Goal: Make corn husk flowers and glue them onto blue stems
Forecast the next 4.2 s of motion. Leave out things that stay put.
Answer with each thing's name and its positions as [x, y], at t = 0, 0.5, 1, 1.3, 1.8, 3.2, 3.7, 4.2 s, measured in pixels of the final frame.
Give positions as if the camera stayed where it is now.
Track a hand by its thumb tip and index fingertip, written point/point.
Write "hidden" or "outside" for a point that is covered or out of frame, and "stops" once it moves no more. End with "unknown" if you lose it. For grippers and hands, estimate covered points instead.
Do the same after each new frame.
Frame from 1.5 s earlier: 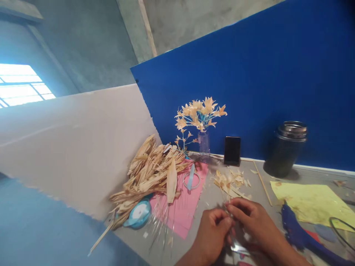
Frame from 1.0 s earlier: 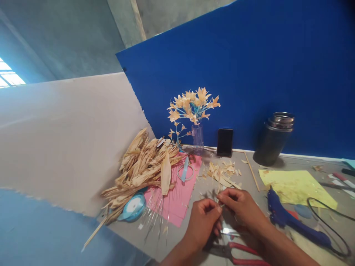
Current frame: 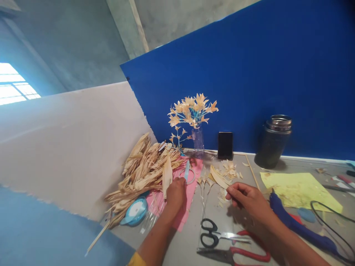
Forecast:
light blue ribbon strip: [187, 172] [224, 197] [255, 219] [251, 245] [229, 223] [233, 224] [227, 214] [237, 230]
corn husk flower on wire stem: [227, 192] [232, 203] [235, 193] [241, 212] [230, 190] [228, 193] [231, 193] [245, 206]
left hand: [182, 183]/[186, 184] [221, 219]/[231, 219] [232, 226]/[232, 234] [248, 223]/[238, 209] [230, 207]/[228, 201] [230, 201]/[225, 206] [222, 194]/[216, 200] [249, 209]/[245, 216]
right hand: [225, 186]/[229, 197] [229, 189]/[231, 195] [236, 182]/[236, 190] [234, 185]/[235, 197] [232, 188]/[232, 193] [228, 195]/[231, 202] [231, 199]/[232, 199] [239, 214]/[243, 231]

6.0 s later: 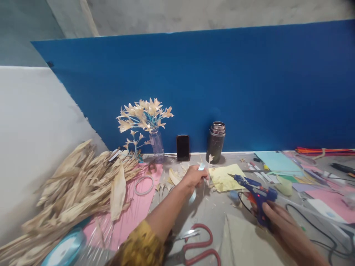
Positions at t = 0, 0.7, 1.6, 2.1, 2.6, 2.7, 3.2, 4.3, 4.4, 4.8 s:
light blue ribbon strip: [197, 181] [189, 222] [189, 225] [188, 223] [184, 226] [183, 225] [187, 225] [177, 226] [176, 228] [172, 201]
corn husk flower on wire stem: [210, 160] [208, 183] [209, 183] [207, 185] [201, 189] [202, 189] [206, 188] [190, 192] [189, 192] [187, 191]
blue hot glue gun: [258, 195] [245, 207] [248, 207] [243, 209] [237, 201] [235, 202] [226, 197] [224, 202] stops
left hand: [211, 170]/[209, 174] [205, 199]/[203, 200] [206, 202]/[202, 204] [205, 200]/[201, 202] [201, 197]/[199, 199] [200, 196]/[199, 198] [204, 195]/[200, 199] [186, 189]/[194, 193] [186, 191]/[191, 191] [186, 195]/[185, 182]
right hand: [260, 202]/[251, 202] [243, 220]/[235, 220] [246, 219]/[235, 216] [243, 219]/[234, 218] [240, 213]/[236, 204] [240, 212]/[234, 204] [232, 201]/[227, 194] [211, 220]/[212, 230] [211, 220]/[211, 230] [214, 221]/[213, 230]

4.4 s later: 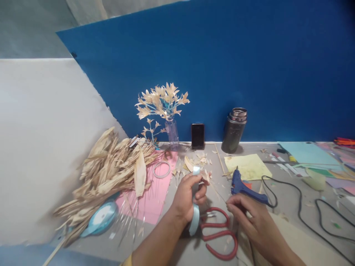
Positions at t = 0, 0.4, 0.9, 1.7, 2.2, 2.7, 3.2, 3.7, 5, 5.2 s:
light blue ribbon strip: [195, 207] [190, 184] [190, 185] [192, 186] [192, 202] [208, 180] [210, 188] [211, 190] [218, 188] [219, 191]
corn husk flower on wire stem: [206, 177] [204, 176] [205, 177] [204, 179] [207, 176] [212, 179] [211, 178] [211, 178] [219, 181] [221, 180]
left hand: [204, 175]/[209, 175] [204, 179]/[202, 168] [203, 181]/[202, 173] [206, 185]/[205, 175] [205, 179]/[205, 182] [214, 181]/[216, 181] [215, 183]/[216, 178] [214, 181]/[216, 184] [215, 191]/[220, 197] [218, 192]/[225, 197]
right hand: [229, 203]/[229, 213] [233, 205]/[231, 213] [233, 206]/[232, 214] [231, 206]/[231, 215] [237, 198]/[235, 204] [224, 199]/[222, 205] [221, 198]/[218, 204] [220, 201]/[218, 205] [223, 187]/[219, 190] [223, 187]/[220, 190]

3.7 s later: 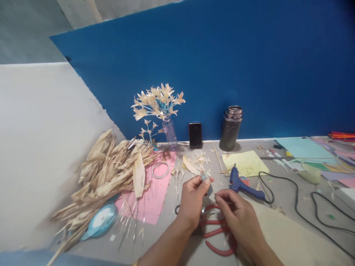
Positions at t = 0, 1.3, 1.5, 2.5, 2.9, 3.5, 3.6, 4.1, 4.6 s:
light blue ribbon strip: [209, 188] [215, 186] [217, 188] [223, 191] [224, 193] [227, 194] [227, 195] [226, 212] [224, 244]
corn husk flower on wire stem: [208, 176] [216, 178] [218, 177] [228, 182] [230, 181] [233, 185] [233, 186] [235, 189] [241, 198]
left hand: [211, 179]/[213, 182] [212, 189]/[218, 194] [216, 189]/[223, 194] [222, 196]/[226, 198] [223, 194]/[230, 195] [227, 196]/[230, 199] [228, 197]/[228, 198] [233, 201]/[227, 200] [234, 211]/[232, 209]
right hand: [218, 198]/[216, 202] [220, 184]/[217, 188] [220, 184]/[218, 188] [226, 189]/[229, 193] [228, 188]/[232, 193] [230, 188]/[232, 195] [230, 189]/[230, 193] [233, 191]/[231, 180] [242, 204]/[235, 170]

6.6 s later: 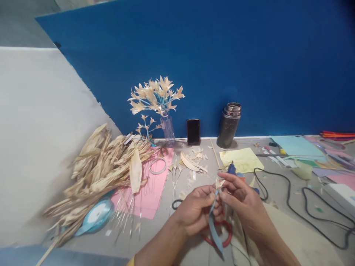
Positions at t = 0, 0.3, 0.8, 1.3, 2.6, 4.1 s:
light blue ribbon strip: [213, 222] [212, 223] [208, 216] [211, 203] [196, 171] [221, 157]
corn husk flower on wire stem: [220, 184] [222, 186] [222, 186] [225, 186] [204, 166] [228, 153]
blue hot glue gun: [232, 171] [232, 171] [232, 171] [232, 171] [235, 178] [256, 165]
left hand: [219, 196]/[221, 198] [221, 196]/[225, 199] [219, 191]/[214, 198] [218, 198]/[220, 199] [201, 173]/[197, 175] [222, 161]/[223, 163]
right hand: [220, 191]/[219, 175] [220, 193]/[218, 175] [219, 191]/[220, 179] [220, 189]/[224, 179] [246, 188]/[238, 178] [260, 182]/[247, 180]

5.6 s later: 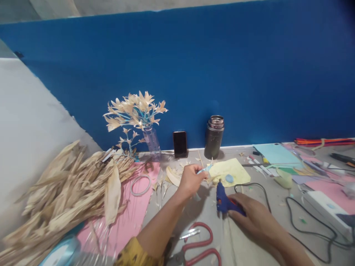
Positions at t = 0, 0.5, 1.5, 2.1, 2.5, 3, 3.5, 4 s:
light blue ribbon strip: [203, 172] [199, 182] [212, 251] [223, 225] [211, 254] [220, 231] [196, 249] [177, 196]
corn husk flower on wire stem: [211, 165] [209, 177] [241, 208] [235, 207] [231, 207] [234, 210] [202, 205] [185, 191]
blue hot glue gun: [226, 202] [224, 215] stops
small light blue disc: [229, 179] [230, 179] [266, 205] stops
left hand: [206, 175]/[207, 177] [202, 185]/[199, 189] [235, 235]/[229, 235] [233, 226]/[226, 230] [232, 237]/[226, 241] [230, 233]/[220, 231] [207, 219]/[201, 217] [187, 194]/[184, 197]
right hand: [233, 211]/[227, 205] [231, 173]/[234, 175] [239, 219]/[228, 211] [228, 208]/[235, 216] [236, 224]/[221, 211] [228, 217]/[230, 217] [222, 222]/[220, 230] [194, 200]/[195, 202]

